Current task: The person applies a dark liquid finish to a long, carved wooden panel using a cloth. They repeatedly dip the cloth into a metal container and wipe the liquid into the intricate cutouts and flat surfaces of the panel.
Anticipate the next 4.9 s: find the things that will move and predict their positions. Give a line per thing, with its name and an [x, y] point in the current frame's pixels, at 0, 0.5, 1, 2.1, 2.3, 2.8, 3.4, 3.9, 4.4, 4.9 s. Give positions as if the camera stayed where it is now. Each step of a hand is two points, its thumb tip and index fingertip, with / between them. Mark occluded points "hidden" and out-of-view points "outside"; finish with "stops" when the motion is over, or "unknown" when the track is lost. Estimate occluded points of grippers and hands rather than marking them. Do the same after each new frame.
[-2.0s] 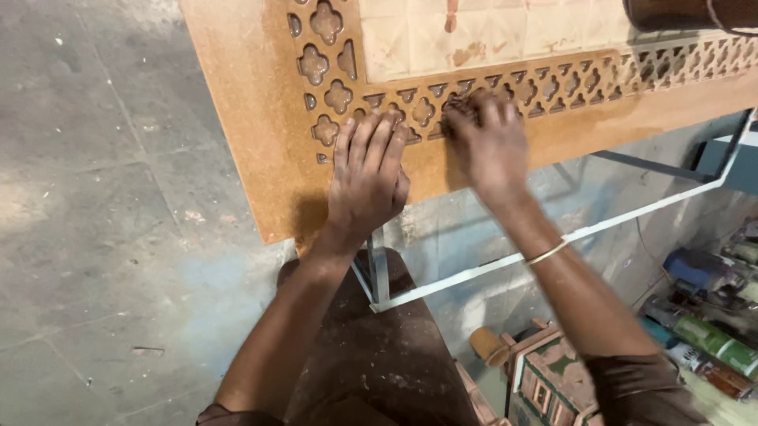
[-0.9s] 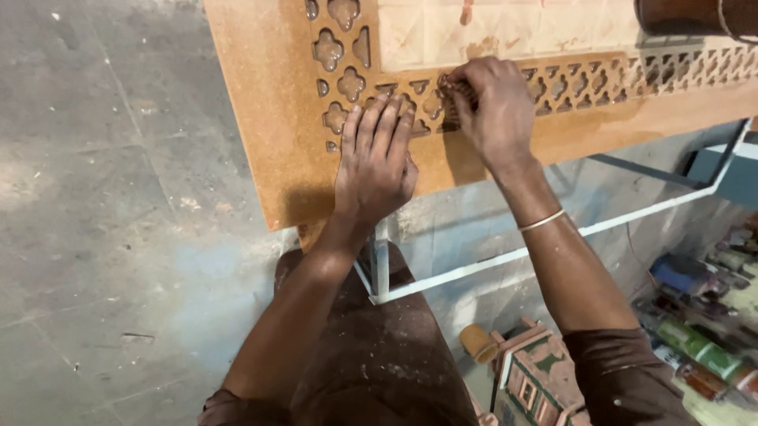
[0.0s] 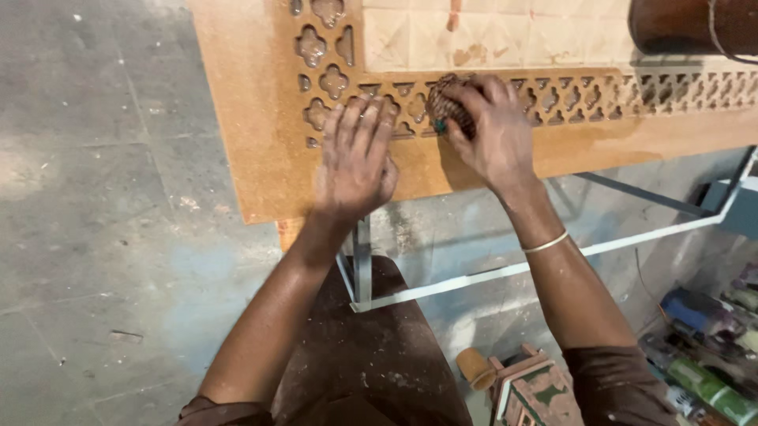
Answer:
brown striped cloth with teal and yellow pattern: [450, 104] [447, 103] [431, 102] [385, 94] [474, 86] [569, 131] [573, 123] [572, 113] [601, 132] [493, 232]
left hand: [385, 156]/[389, 106] [386, 158]/[389, 105] [390, 172]/[407, 134] [386, 168]/[378, 117] [376, 218]/[387, 195] [526, 326]/[541, 330] [489, 129]/[504, 88] [499, 130]/[500, 87] [522, 131]/[528, 87] [582, 135]/[593, 97]
right hand: [451, 121]/[454, 86] [459, 118]/[448, 87] [441, 121]/[439, 91] [395, 129]/[387, 91] [483, 117]/[469, 92] [579, 147]/[585, 110] [570, 134]/[572, 114] [566, 114]/[570, 108] [601, 133]/[603, 119] [521, 230]/[497, 182]

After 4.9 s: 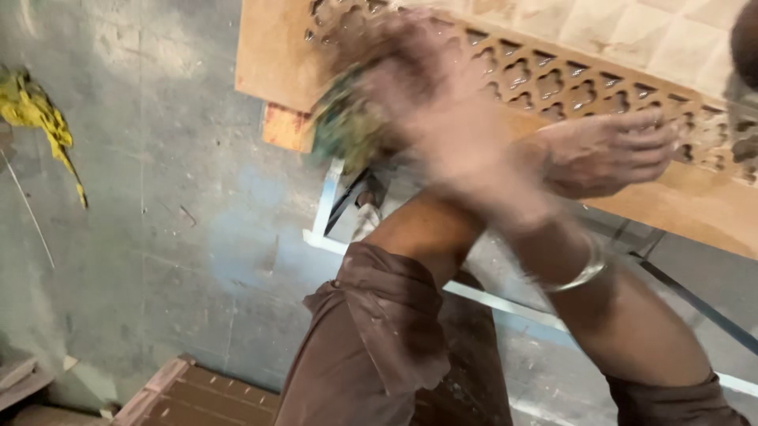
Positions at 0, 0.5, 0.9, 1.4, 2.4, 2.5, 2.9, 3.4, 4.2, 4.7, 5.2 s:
brown striped cloth with teal and yellow pattern: [359, 89] [741, 55] [648, 105] [560, 84] [566, 73] [552, 72] [554, 70] [553, 73] [532, 107] [527, 104] [528, 117]
left hand: [620, 142]/[655, 101] [609, 144]/[651, 109] [460, 51]/[456, 0] [465, 57]/[462, 1] [463, 54]/outside [463, 52]/outside [463, 51]/outside [467, 66]/[473, 15] [472, 59]/[471, 11] stops
right hand: [378, 87]/[393, 44] outside [672, 89]/[681, 61] [561, 105]/[574, 70] [566, 76]/[574, 54] [546, 98]/[546, 71] [570, 90]/[572, 48] [564, 98]/[557, 55] [535, 116]/[547, 97] [537, 110]/[548, 91] [530, 137]/[540, 102]

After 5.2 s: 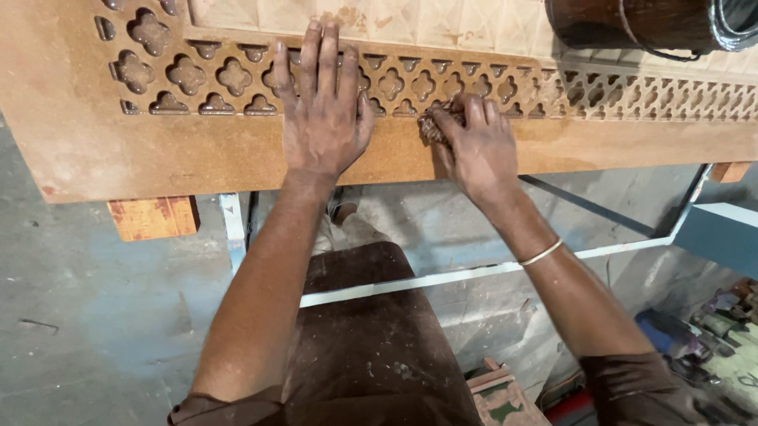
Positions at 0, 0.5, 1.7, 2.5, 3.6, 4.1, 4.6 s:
brown striped cloth with teal and yellow pattern: [434, 127] [474, 86] [445, 80] [490, 85] [498, 82] stops
right hand: [442, 144]/[440, 110] [475, 104]/[477, 67] [466, 103]/[452, 65] [496, 105]/[494, 73] [510, 105]/[498, 75] [507, 104]/[498, 69] [509, 101]/[504, 59]

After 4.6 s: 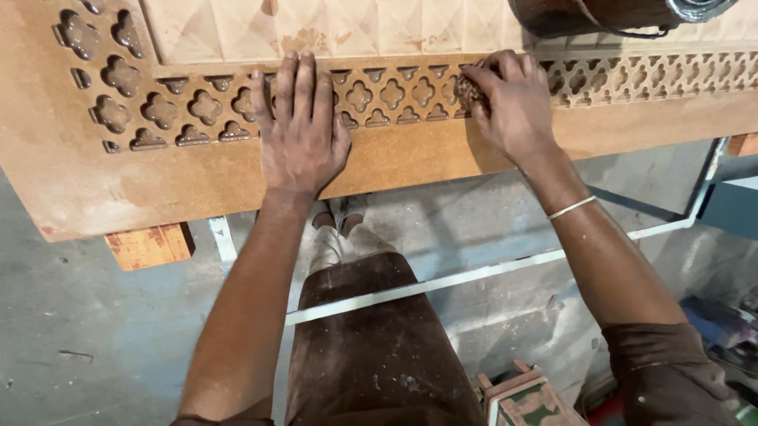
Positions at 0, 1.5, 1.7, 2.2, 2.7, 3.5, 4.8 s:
brown striped cloth with teal and yellow pattern: [470, 91] [499, 109] [498, 102] [479, 101] [462, 105] [362, 94] [273, 86]
left hand: [337, 113]/[318, 65] [364, 114]/[353, 76] [368, 122]/[353, 84] [372, 112]/[349, 67] [357, 117]/[334, 71] [236, 109]/[192, 52] [235, 104]/[193, 50]
right hand: [483, 106]/[473, 68] [510, 121]/[488, 100] [512, 120]/[501, 94] [491, 121]/[474, 91] [474, 128]/[462, 87] [379, 108]/[355, 78] [298, 106]/[270, 63]

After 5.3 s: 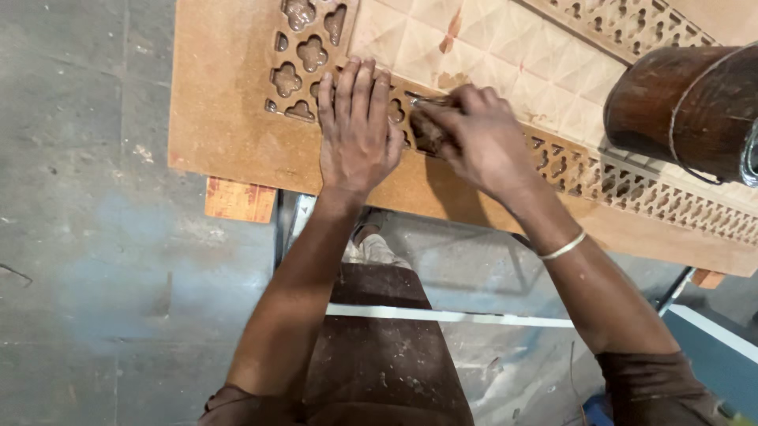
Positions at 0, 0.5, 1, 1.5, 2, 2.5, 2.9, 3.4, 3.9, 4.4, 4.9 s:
brown striped cloth with teal and yellow pattern: [431, 125] [416, 120] [411, 116] [416, 104] [351, 78] [518, 141] [568, 149] [489, 148] [571, 202] [610, 311] outside
left hand: [387, 119]/[379, 65] [387, 119]/[378, 67] [386, 118]/[375, 68] [387, 120]/[379, 64] [365, 123]/[334, 65] [385, 121]/[370, 65] [399, 132]/[390, 81] [400, 172]/[393, 119] [341, 247]/[326, 225] [599, 347]/[590, 310] outside/[640, 408]
right hand: [447, 145]/[428, 99] [425, 137]/[416, 97] [423, 136]/[415, 93] [425, 111]/[425, 86] [373, 96]/[361, 67] [524, 143]/[536, 113] [555, 176]/[565, 139] [435, 163]/[437, 132] [543, 216]/[547, 195] [646, 322]/[625, 288] [622, 397]/[611, 372]

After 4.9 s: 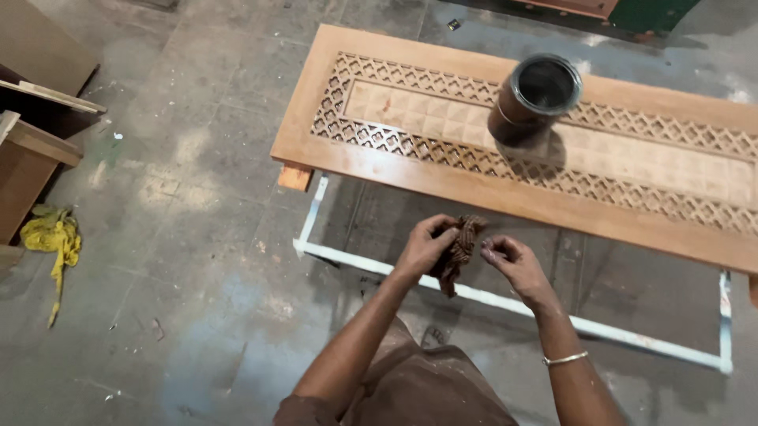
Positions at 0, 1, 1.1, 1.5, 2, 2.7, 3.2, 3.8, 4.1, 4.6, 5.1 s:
brown striped cloth with teal and yellow pattern: [458, 251] [514, 309] [514, 307] [563, 264] [575, 276] [561, 356] [617, 375] [547, 324] [564, 333] [523, 309] [524, 260]
left hand: [457, 230]/[458, 227] [366, 230]/[374, 225] [411, 217]/[418, 209] [314, 177]/[321, 169] [253, 115]/[260, 113] [484, 328]/[511, 341] [643, 363]/[637, 347] [518, 307]/[532, 310] [567, 317]/[561, 299] [509, 298]/[507, 288] [508, 257]/[497, 251]
right hand: [481, 250]/[480, 244] [580, 298]/[570, 292] [595, 291]/[589, 285] outside outside [605, 392]/[577, 329] [674, 365]/[625, 358] [582, 301]/[555, 293] [617, 323]/[596, 296] [539, 294]/[524, 281] [544, 246]/[530, 241]

